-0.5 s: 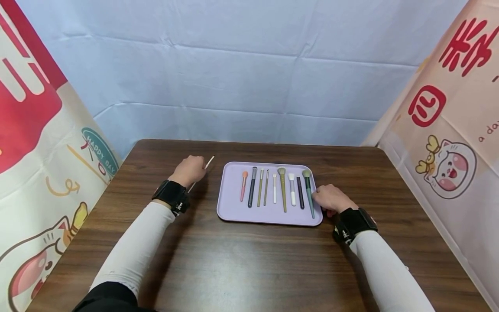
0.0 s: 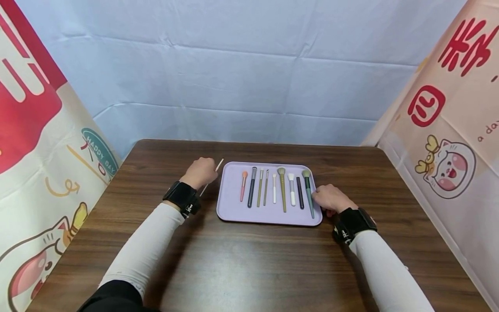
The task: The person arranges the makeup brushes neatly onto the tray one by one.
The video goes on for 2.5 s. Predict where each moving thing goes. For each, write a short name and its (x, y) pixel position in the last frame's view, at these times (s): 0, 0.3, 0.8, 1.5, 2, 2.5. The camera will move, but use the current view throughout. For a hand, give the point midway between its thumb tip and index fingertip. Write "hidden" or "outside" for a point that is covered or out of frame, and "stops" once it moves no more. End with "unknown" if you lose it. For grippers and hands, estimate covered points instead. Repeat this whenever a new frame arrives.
thin pale pink makeup brush: (211, 178) (216, 178) (226, 183) (232, 185) stops
left hand: (218, 176) (224, 177) (233, 176) (238, 179) stops

